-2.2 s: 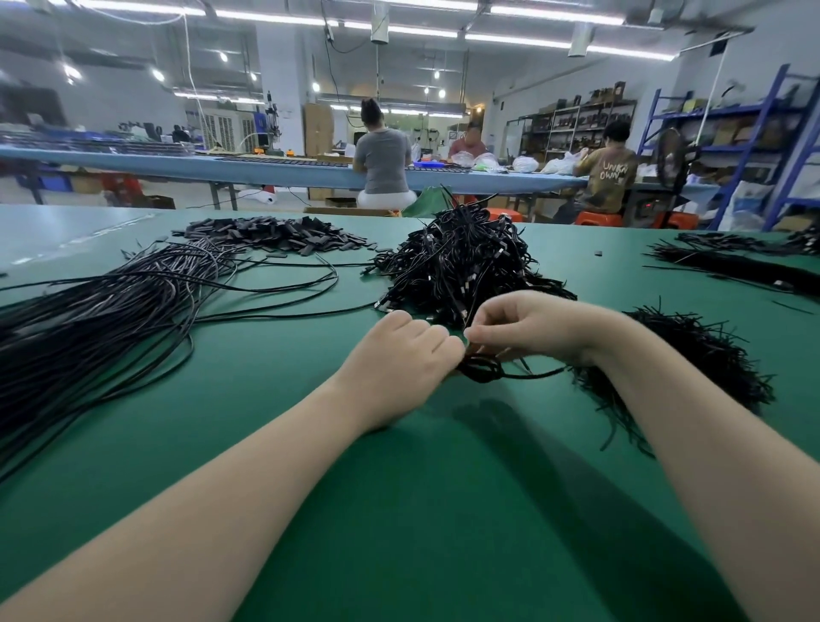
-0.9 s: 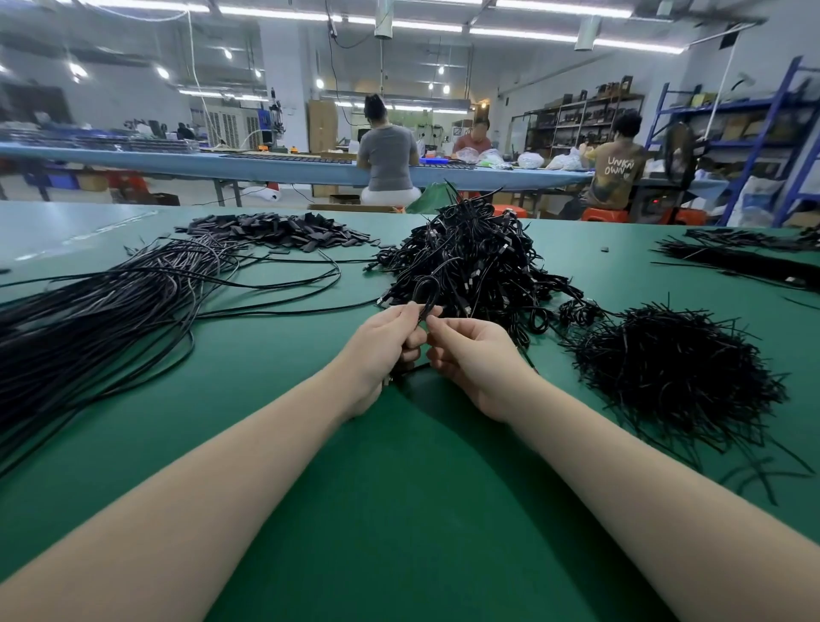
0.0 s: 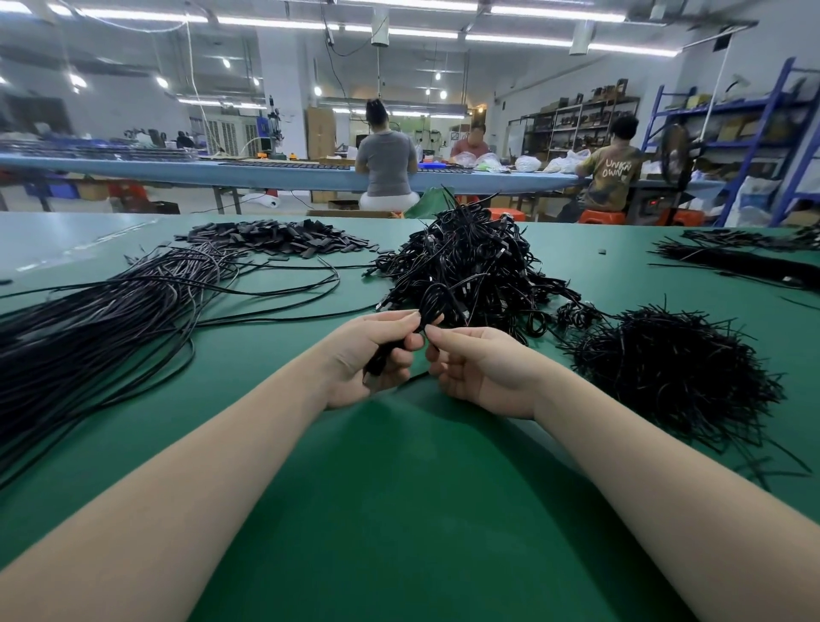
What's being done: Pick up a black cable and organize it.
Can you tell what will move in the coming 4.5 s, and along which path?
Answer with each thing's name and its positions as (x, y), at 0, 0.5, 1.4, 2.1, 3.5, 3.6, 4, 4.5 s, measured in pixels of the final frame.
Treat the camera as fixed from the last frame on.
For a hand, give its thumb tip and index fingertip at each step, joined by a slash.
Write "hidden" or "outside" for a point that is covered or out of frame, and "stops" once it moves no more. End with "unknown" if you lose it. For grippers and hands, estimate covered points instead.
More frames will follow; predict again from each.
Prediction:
black USB cable: (407, 326) (409, 327) (420, 327) (418, 318) (419, 324) (421, 323) (421, 315) (423, 303)
left hand: (425, 316)/(436, 315) (420, 311)/(425, 307) (423, 311)/(423, 323) (392, 318)/(427, 280) (418, 327)/(434, 294) (428, 319)/(432, 297) (429, 314)/(426, 329) (432, 312)/(435, 304)
right hand: (424, 332)/(424, 344) (420, 329)/(421, 332) (438, 316)/(440, 322) (426, 310)/(423, 313) (442, 313)/(432, 305) (440, 313)/(429, 309) (448, 307)/(447, 317) (447, 300)/(439, 294)

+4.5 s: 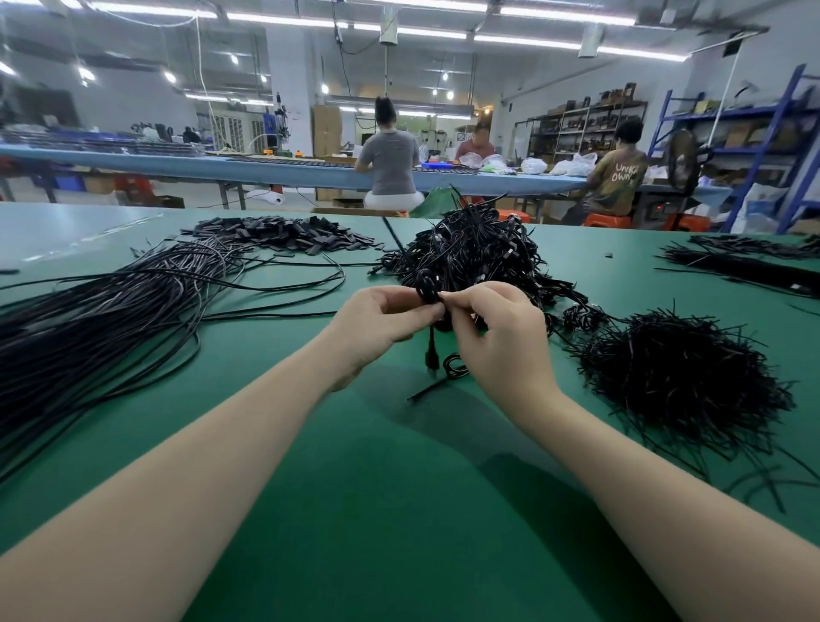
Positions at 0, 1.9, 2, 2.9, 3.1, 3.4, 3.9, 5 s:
black USB cable: hidden hidden hidden hidden (293, 249) (341, 340) (454, 282) (370, 254)
right hand: (455, 300)/(448, 293) (421, 358)/(408, 358) (422, 359)/(408, 361) (422, 360)/(408, 361) (432, 318)/(438, 283) (456, 341)/(460, 278) (483, 301)/(468, 310) (391, 336)/(367, 337)

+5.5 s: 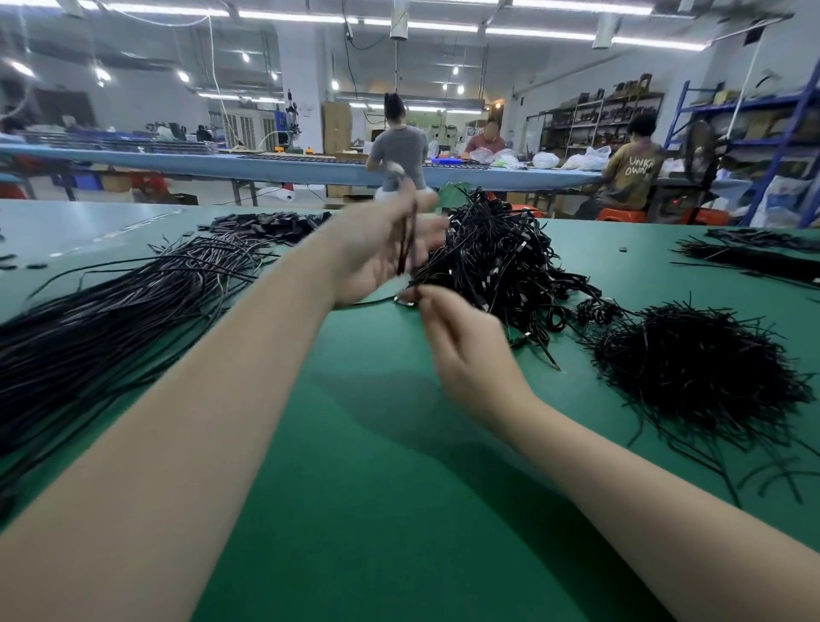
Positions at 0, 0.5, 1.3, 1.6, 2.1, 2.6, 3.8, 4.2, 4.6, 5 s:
black USB cable: (407, 244) (421, 297) (428, 312) (432, 314) (442, 313) (449, 304) (418, 293) (419, 298) stops
left hand: (415, 184)/(449, 209) (453, 258)/(465, 301) (430, 259)/(443, 282) (432, 263)/(445, 282) (443, 276)/(460, 300) (456, 282)/(466, 308) (420, 305)/(410, 329) (422, 307)/(415, 331) stops
right hand: (422, 303)/(401, 300) (467, 262)/(452, 275) (446, 305)/(441, 306) (437, 295)/(422, 320) (438, 319)/(444, 332) (474, 325)/(472, 323) (565, 296)/(589, 287) (560, 352)/(587, 339) (568, 337)/(561, 343) (615, 366)/(598, 368)

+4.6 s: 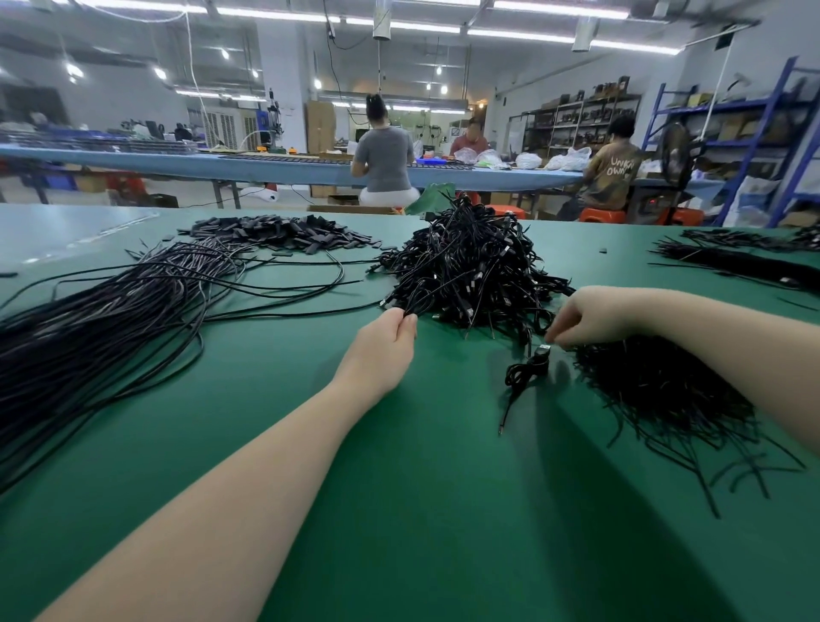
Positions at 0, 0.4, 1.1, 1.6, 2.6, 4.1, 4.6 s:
black USB cable: (406, 307) (405, 307) (406, 306) (425, 322) (410, 302) (417, 317) (422, 313)
black twist tie: hidden (585, 360) (497, 289) (432, 331) hidden hidden hidden
left hand: (408, 313)/(402, 340) (407, 314)/(401, 342) (410, 311)/(398, 339) (428, 326)/(412, 347) (418, 299)/(419, 310) (428, 290)/(440, 300) (409, 317)/(431, 315)
right hand: (549, 340)/(542, 346) (594, 368)/(578, 370) (500, 292)/(492, 283) (433, 309)/(429, 307) (421, 309)/(417, 307) (436, 305)/(437, 312) (436, 317)/(442, 318)

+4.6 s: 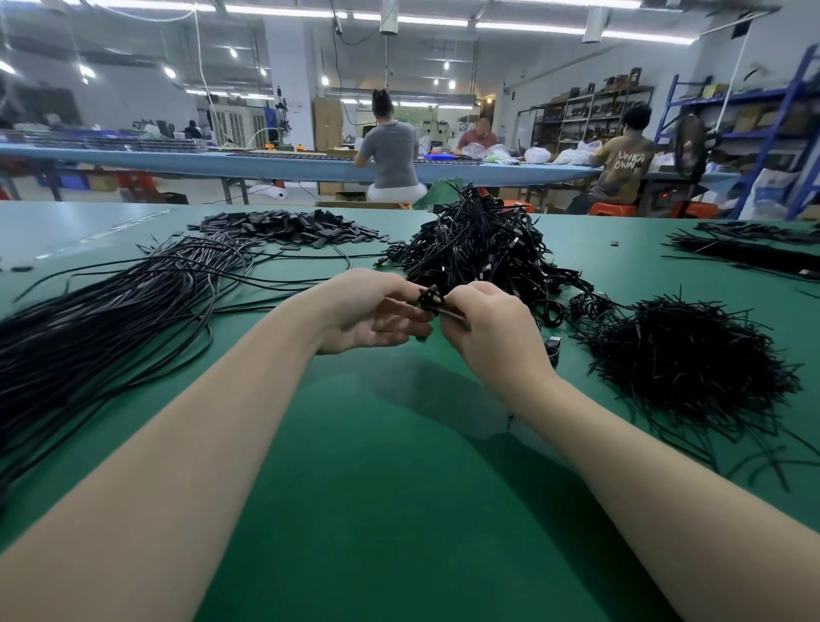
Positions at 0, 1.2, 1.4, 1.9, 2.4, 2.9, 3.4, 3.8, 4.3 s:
black USB cable: (430, 303) (430, 292) (430, 303) (437, 300) (426, 314) (424, 323) (420, 314) (429, 337) (321, 304)
left hand: (417, 307)/(439, 305) (434, 308)/(440, 290) (440, 275)/(435, 290) (426, 305)/(443, 296) (432, 305)/(428, 294) (431, 306)/(430, 302) (428, 306)/(427, 319) (434, 309)/(440, 306) (371, 310)/(384, 314)
right hand: (445, 307)/(451, 308) (452, 298)/(448, 299) (449, 291)/(449, 296) (454, 306)/(453, 300) (442, 296)/(439, 305) (442, 306)/(438, 308) (461, 322)/(458, 327) (432, 306)/(430, 314) (364, 277)/(349, 280)

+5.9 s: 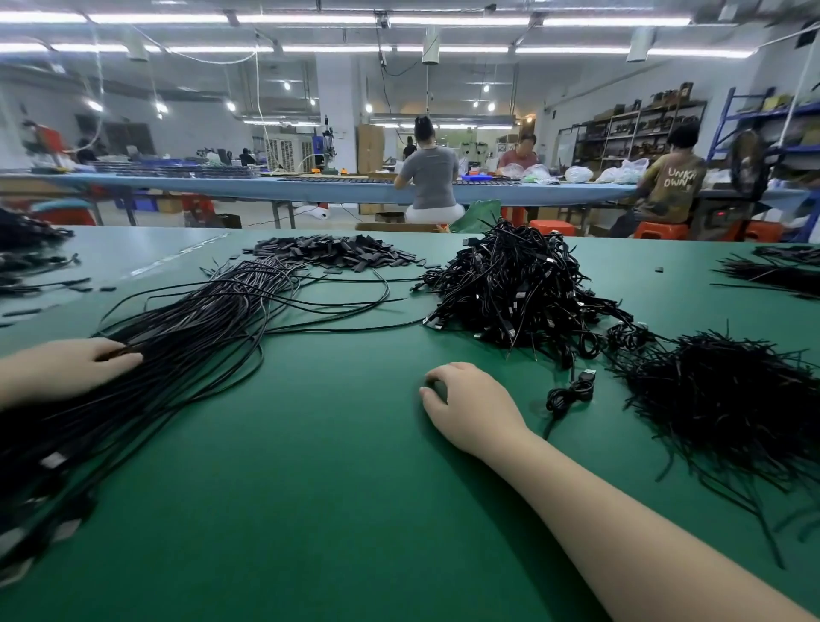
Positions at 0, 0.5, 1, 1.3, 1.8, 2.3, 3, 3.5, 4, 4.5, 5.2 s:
black USB cable: hidden hidden (451, 164) (451, 375) (430, 370) (398, 326) (412, 301) (395, 311) (418, 314) (448, 326) (454, 342)
right hand: (424, 381)/(426, 376) (424, 382)/(423, 377) (441, 337)/(489, 276) (487, 309)/(488, 293) (475, 308)/(462, 317) (453, 301)/(481, 336) (457, 264)/(442, 297) (467, 284)/(490, 320) (423, 347)/(404, 356) (460, 319)/(442, 339) (427, 355)/(430, 353)

